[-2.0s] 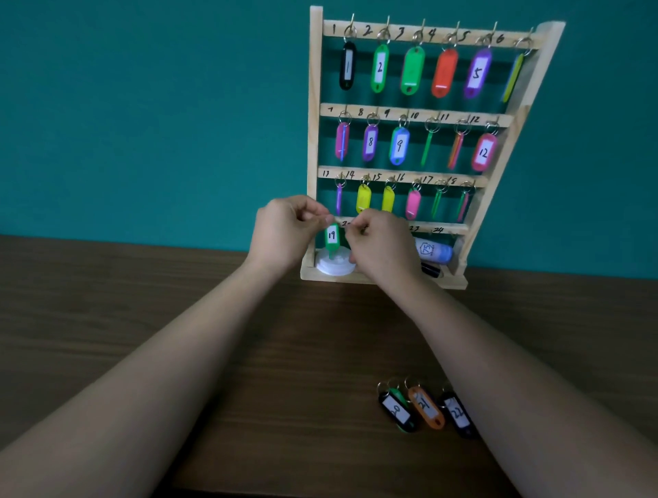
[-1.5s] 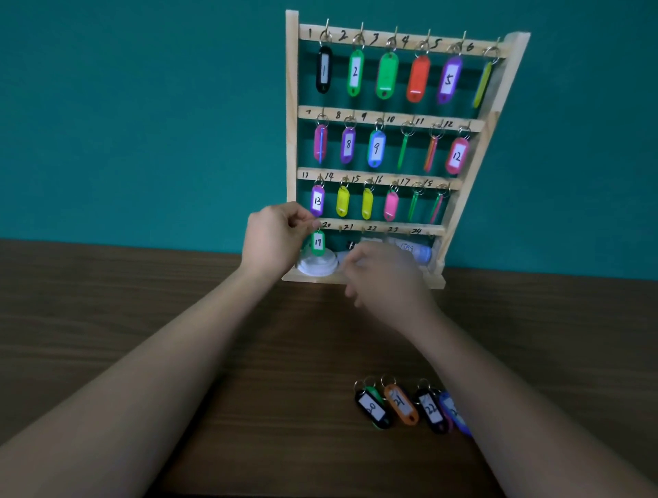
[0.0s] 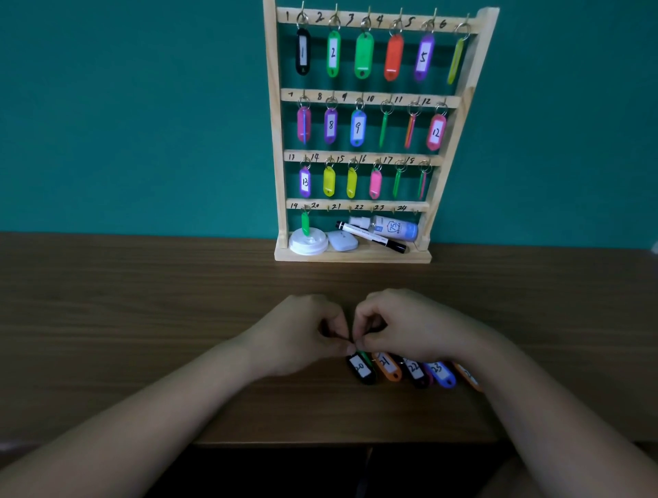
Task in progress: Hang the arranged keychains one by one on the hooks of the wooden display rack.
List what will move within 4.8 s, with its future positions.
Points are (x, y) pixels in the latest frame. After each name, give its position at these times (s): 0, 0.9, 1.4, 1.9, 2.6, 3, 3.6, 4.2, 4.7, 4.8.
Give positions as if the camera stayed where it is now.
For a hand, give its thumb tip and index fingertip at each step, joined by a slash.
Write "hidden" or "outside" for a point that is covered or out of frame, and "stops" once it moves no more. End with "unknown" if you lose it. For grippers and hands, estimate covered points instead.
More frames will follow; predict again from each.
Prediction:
black key tag 20: (360, 367) (320, 269) (315, 235) (325, 220) stops
green key tag 20: (366, 357) (339, 232) (325, 221) hidden hidden hidden hidden hidden hidden hidden
orange key tag 21: (387, 366) (387, 366) (387, 366) (387, 366) (387, 366) (387, 366) (381, 354) (363, 342) (359, 351) (359, 351)
left hand: (352, 348)/(345, 340) (318, 246)/(311, 248) (315, 212)/(311, 215) (324, 201)/(324, 201) (327, 263)/(334, 264) (377, 348)/(370, 327) (375, 345)/(375, 336) (354, 321)/(359, 320) (349, 313)/(348, 310) (357, 320)/(350, 314)
right hand: (359, 342)/(355, 343) (342, 213)/(341, 214) (333, 200)/(327, 209) (348, 213)/(340, 215) (368, 287)/(364, 289) (377, 323)/(374, 327) (382, 324)/(376, 329) (359, 327)/(363, 323) (371, 320)/(363, 319) (376, 324)/(366, 322)

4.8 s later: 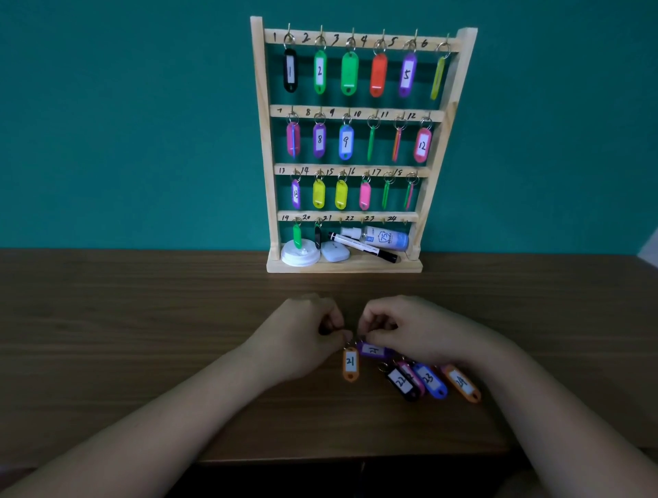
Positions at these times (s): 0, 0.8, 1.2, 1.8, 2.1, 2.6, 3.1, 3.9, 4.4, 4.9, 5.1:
orange key tag 21: (351, 362) (351, 313) (336, 269) (333, 235) (342, 230) (344, 242) (341, 237) stops
purple key tag 21: (374, 350) (349, 290) (339, 227) (344, 228) (332, 241) hidden hidden hidden hidden hidden hidden
black key tag 22: (401, 382) (401, 382) (401, 382) (401, 382) (401, 382) (401, 382) (401, 382) (389, 369) (364, 301) (351, 288) (350, 280)
pink key tag 22: (413, 378) (413, 378) (413, 378) (413, 378) (413, 378) (413, 378) (413, 378) (404, 371) (376, 286) (370, 240) (365, 234)
left hand: (349, 331)/(341, 325) (338, 298)/(336, 298) (326, 257)/(326, 259) (324, 217)/(325, 224) (338, 213)/(338, 221) (337, 229)/(339, 230) (385, 341)/(380, 332) (383, 345)/(384, 345) (353, 282)/(356, 287) (347, 270)/(351, 269) (347, 260)/(351, 259)
right hand: (368, 335)/(357, 333) (351, 274)/(348, 277) (350, 214)/(346, 217) (354, 213)/(346, 225) (358, 221)/(353, 230) (370, 275)/(366, 278) (396, 342)/(389, 337) (390, 345)/(386, 343) (381, 266)/(380, 262) (376, 217)/(374, 214) (370, 210)/(369, 211)

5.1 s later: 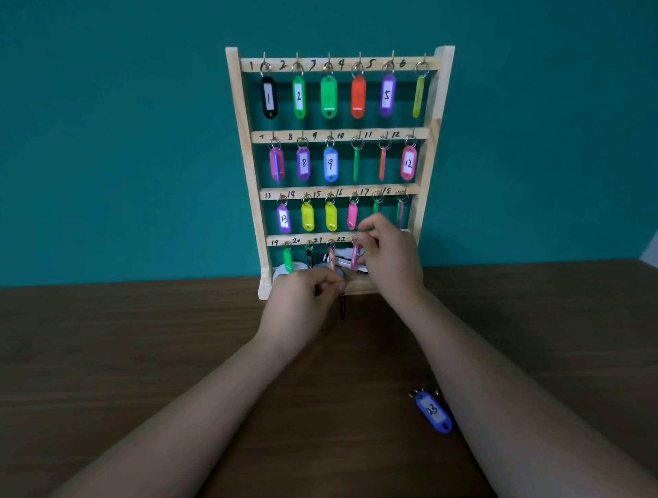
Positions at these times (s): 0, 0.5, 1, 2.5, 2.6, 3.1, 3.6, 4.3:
black key tag 22: (342, 306) (348, 255) (350, 253) (353, 258) stops
blue key tag 23: (434, 412) (434, 412) (434, 412) (434, 412) (434, 412) (427, 415) (418, 408) (393, 360)
red key tag 23: hidden hidden hidden hidden hidden (442, 415) (427, 388) (398, 311)
left hand: (339, 285)/(343, 283) (342, 232)/(344, 237) (347, 231)/(352, 237) (414, 383)/(409, 368) (419, 391)/(411, 370) (418, 390)/(413, 378) (418, 391)/(411, 376) (386, 337)/(383, 340)
right hand: (360, 231)/(359, 231) (368, 243)/(361, 230) (386, 261)/(376, 249) (427, 386)/(415, 372) (435, 391)/(420, 374) (428, 382)/(422, 381) (417, 359)/(414, 356) (396, 291)/(396, 290)

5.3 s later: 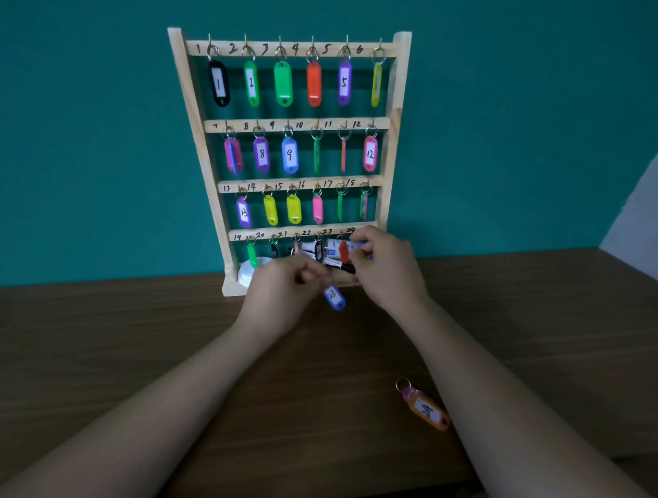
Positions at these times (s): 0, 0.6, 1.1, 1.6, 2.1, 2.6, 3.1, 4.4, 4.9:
blue key tag 23: (333, 297) (354, 238) (346, 251) stops
orange key tag 24: (429, 411) (429, 411) (429, 411) (429, 411) (430, 412) (425, 406) (426, 405) (389, 298) (376, 243)
pink key tag 24: (410, 394) (410, 394) (410, 394) (410, 394) (411, 395) (405, 393) hidden (367, 328) (368, 334)
left hand: (327, 280)/(326, 281) (343, 224)/(341, 232) (339, 227)/(337, 235) (379, 331)/(376, 326) (409, 385)/(406, 372) (388, 385)/(402, 373) (419, 400)/(405, 380) (362, 315)/(357, 316) (360, 316)/(356, 319)
right hand: (357, 248)/(351, 238) (383, 282)/(372, 278) (383, 292)/(373, 288) (406, 362)/(401, 355) (422, 403)/(411, 382) (419, 404)/(411, 381) (420, 401)/(410, 377) (382, 282)/(383, 280) (378, 229)/(376, 230)

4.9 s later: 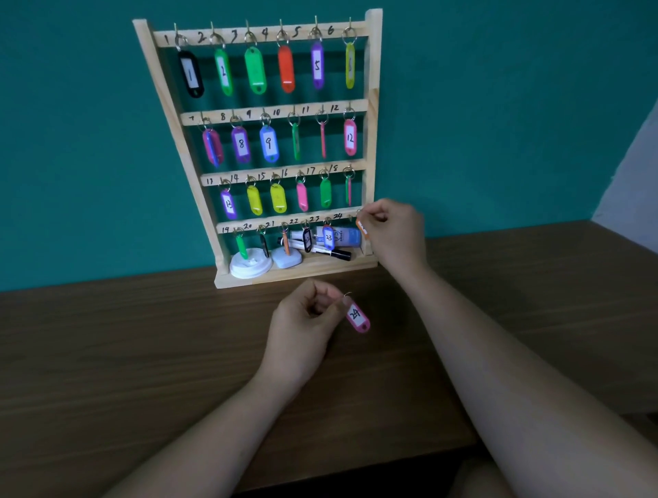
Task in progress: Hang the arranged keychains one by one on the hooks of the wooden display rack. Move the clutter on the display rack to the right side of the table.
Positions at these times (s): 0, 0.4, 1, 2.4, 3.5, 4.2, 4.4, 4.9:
pink key tag 24: (357, 316) (352, 306) (352, 239) (345, 232) stops
round white lid: (251, 264) (251, 264) (251, 264) (252, 262) (256, 265) (262, 275) (262, 276) (258, 286)
small spray bottle: (340, 237) (340, 237) hidden (322, 238) (324, 240) (323, 245) (325, 246) (331, 252)
black and white marker: (321, 249) (321, 249) (321, 249) (321, 249) (321, 249) (311, 257) (308, 260) (298, 273)
left hand: (346, 300)/(342, 302) (342, 288)/(340, 292) (345, 219)/(345, 224) (260, 278)/(245, 258) (263, 272)/(241, 259) (276, 282)/(249, 268) (277, 283)/(250, 267) (272, 296)/(244, 279)
right hand: (363, 213)/(361, 215) (357, 225)/(352, 224) (359, 238)/(357, 233) (346, 251)/(345, 233) (344, 252)/(348, 237) (356, 254)/(351, 236) (359, 255)/(352, 236) (335, 260)/(344, 242)

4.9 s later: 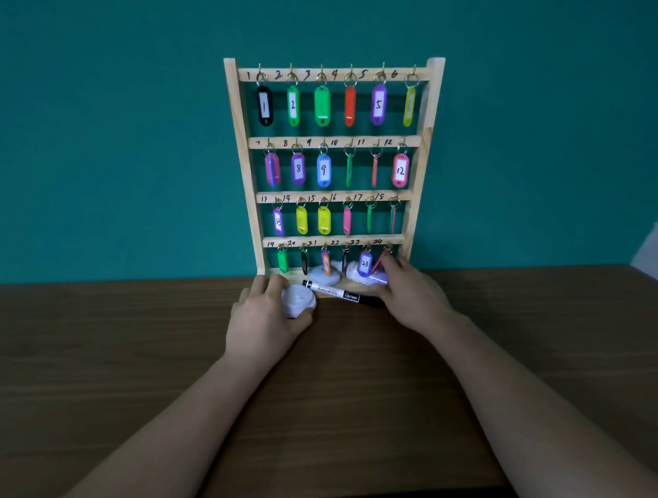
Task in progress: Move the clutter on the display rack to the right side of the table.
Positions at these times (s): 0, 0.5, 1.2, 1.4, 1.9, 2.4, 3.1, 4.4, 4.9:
round white lid: (298, 301) (315, 326) (416, 298) (434, 295) (435, 279) (428, 276) stops
small spray bottle: (368, 274) (375, 303) (452, 270) (457, 269) (464, 270) (465, 253) (485, 264) (461, 248) (462, 253)
small pale blue case: (324, 275) (324, 275) (324, 275) (324, 275) (324, 275) (324, 275) (328, 279) (342, 287) (393, 307)
black and white marker: (339, 293) (347, 314) (375, 306) stops
left hand: (312, 312)/(285, 293) (327, 343)/(305, 315) (426, 309)/(407, 282) (447, 303)/(426, 280) (446, 302)/(442, 280) (431, 312)/(431, 293) (317, 295)/(315, 281) (347, 291)/(321, 284) (392, 319)/(370, 302)
right hand: (372, 283)/(381, 266) (383, 309)/(389, 289) (453, 290)/(461, 284) (452, 289)/(463, 285) (463, 294)/(478, 281) (461, 299)/(454, 280) (471, 264)/(497, 266) (450, 260)/(468, 242) (403, 305)/(402, 290)

